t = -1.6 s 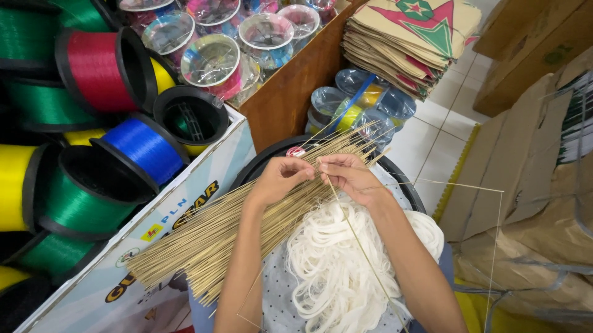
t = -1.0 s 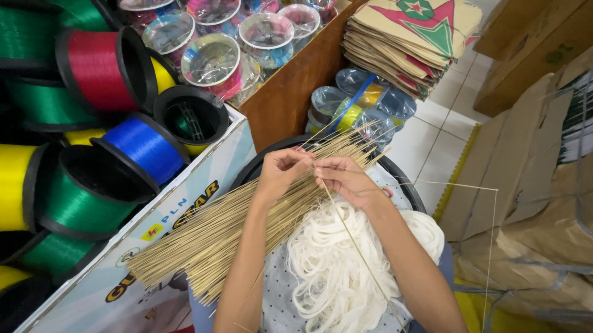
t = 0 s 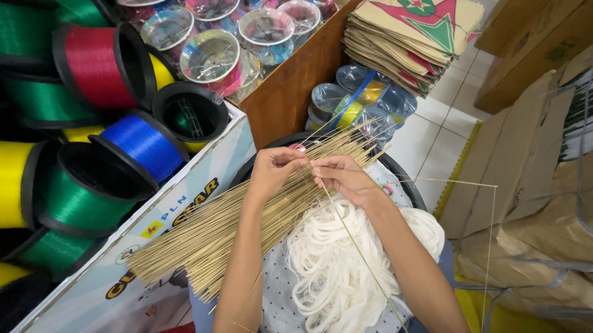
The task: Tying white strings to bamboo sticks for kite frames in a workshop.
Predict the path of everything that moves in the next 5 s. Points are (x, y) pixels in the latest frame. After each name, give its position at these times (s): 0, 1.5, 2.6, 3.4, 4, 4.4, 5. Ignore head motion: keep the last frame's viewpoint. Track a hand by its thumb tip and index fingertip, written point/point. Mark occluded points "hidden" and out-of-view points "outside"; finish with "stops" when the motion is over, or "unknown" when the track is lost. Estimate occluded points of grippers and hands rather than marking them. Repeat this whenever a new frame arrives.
left hand: (310, 164)/(307, 154) (313, 158)/(311, 149) (308, 172)/(298, 166) (304, 169)/(304, 157) (306, 172)/(306, 164) stops

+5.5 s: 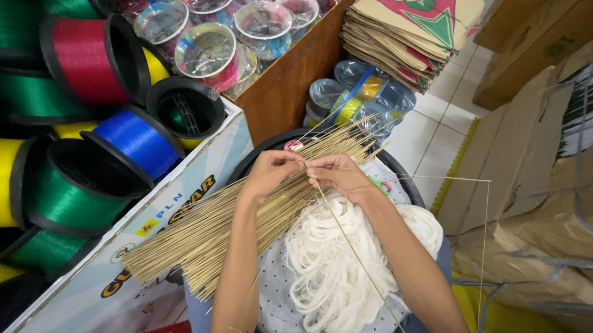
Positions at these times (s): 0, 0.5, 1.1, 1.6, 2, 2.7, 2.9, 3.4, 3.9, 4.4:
left hand: (303, 168)/(306, 160) (302, 167)/(305, 159) (303, 168)/(306, 160) (304, 167)/(306, 160) (304, 168)/(306, 160) (306, 169)/(308, 157) (307, 169)/(309, 158) (305, 172)/(310, 167) (310, 170)/(312, 170) (300, 155)/(302, 155)
right hand: (309, 173)/(305, 164) (309, 173)/(305, 163) (308, 172)/(304, 164) (308, 172)/(304, 164) (308, 172)/(304, 164) (312, 167)/(308, 159) (318, 163)/(313, 155) (321, 161)/(316, 151) stops

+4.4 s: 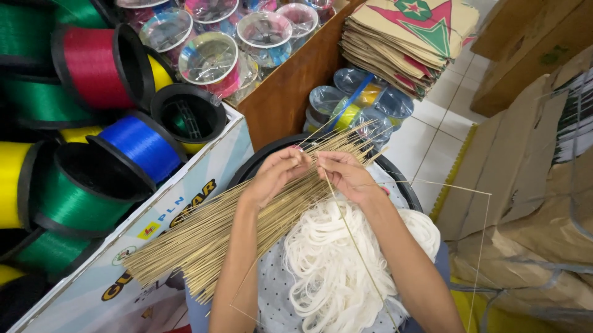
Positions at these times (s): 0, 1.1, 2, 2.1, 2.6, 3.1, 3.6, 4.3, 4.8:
left hand: (299, 158)/(301, 158) (293, 158)/(286, 152) (296, 146)/(296, 141) (304, 151)/(305, 144) (314, 168)/(322, 163) (319, 172)/(320, 162) (316, 164)/(317, 157) (312, 159)/(307, 149) (306, 169)/(302, 158)
right hand: (321, 163)/(315, 154) (331, 155)/(327, 147) (325, 161)/(320, 152) (325, 162)/(320, 153) (327, 160)/(322, 152) (327, 160)/(322, 152) (322, 165)/(316, 156) (317, 168)/(312, 160) (312, 173)/(308, 166)

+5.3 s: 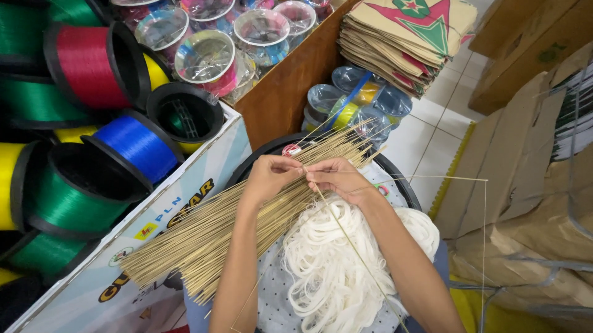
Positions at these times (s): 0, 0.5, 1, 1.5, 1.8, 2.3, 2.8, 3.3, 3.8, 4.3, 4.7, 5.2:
bamboo kite frame with string: (343, 231) (342, 231) (342, 231) (343, 231) (343, 232) (342, 232) (349, 230) (350, 230) (359, 224) (367, 217) stops
left hand: (303, 175)/(304, 165) (301, 173)/(300, 165) (303, 171)/(303, 161) (304, 175)/(304, 163) (305, 175)/(307, 165) (305, 176)/(308, 165) (303, 176)/(308, 166) (307, 167)/(312, 163) (298, 162)/(301, 158) (288, 165)/(296, 162) (290, 178)/(301, 172) (300, 190)/(296, 181)
right hand: (308, 178)/(304, 170) (306, 177)/(302, 170) (307, 177)/(303, 169) (308, 177)/(305, 169) (308, 177)/(305, 169) (307, 177)/(304, 169) (316, 169)/(312, 160) (317, 165)/(313, 158) (333, 155)/(327, 146) (356, 141)/(353, 132) (367, 133)/(365, 124) (371, 130)/(370, 121)

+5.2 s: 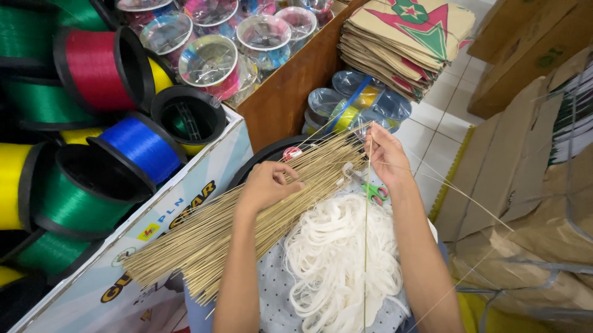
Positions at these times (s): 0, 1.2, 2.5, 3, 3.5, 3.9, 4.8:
bamboo kite frame with string: (367, 215) (367, 214) (368, 213) (368, 214) (368, 214) (370, 214) (379, 217)
left hand: (303, 190)/(299, 181) (301, 186)/(298, 175) (297, 186)/(302, 172) (305, 183)/(306, 175) (298, 171)/(297, 169) (286, 156)/(287, 155) (272, 154)/(271, 147)

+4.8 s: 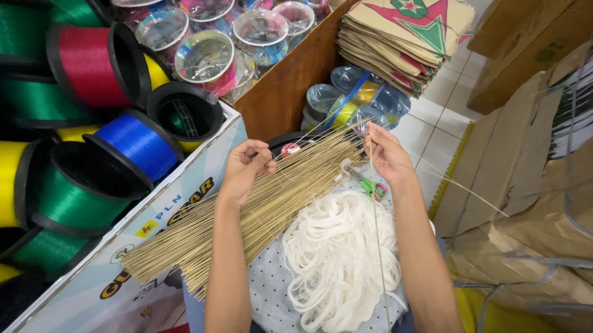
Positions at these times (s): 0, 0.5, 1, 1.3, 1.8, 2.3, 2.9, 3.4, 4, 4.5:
bamboo kite frame with string: (376, 214) (371, 214) (383, 213) (376, 214) (380, 211) (366, 197) (362, 200) (362, 206) (371, 212) (377, 226)
left hand: (269, 151)/(267, 145) (253, 141)/(252, 136) (287, 184)/(284, 185) (282, 165)/(257, 178) (276, 168)/(249, 175) (254, 165)/(229, 176) (261, 171)/(236, 177) (273, 177)/(253, 179) (263, 177)/(267, 167) (272, 176)/(274, 170)
right hand: (370, 131)/(367, 124) (372, 131)/(369, 124) (379, 128)/(376, 121) (379, 127)/(377, 119) (382, 132)/(378, 122) (383, 156)/(377, 149) (334, 155)/(319, 142) (275, 181)/(270, 179) (293, 161)/(285, 164) (285, 170)/(278, 170)

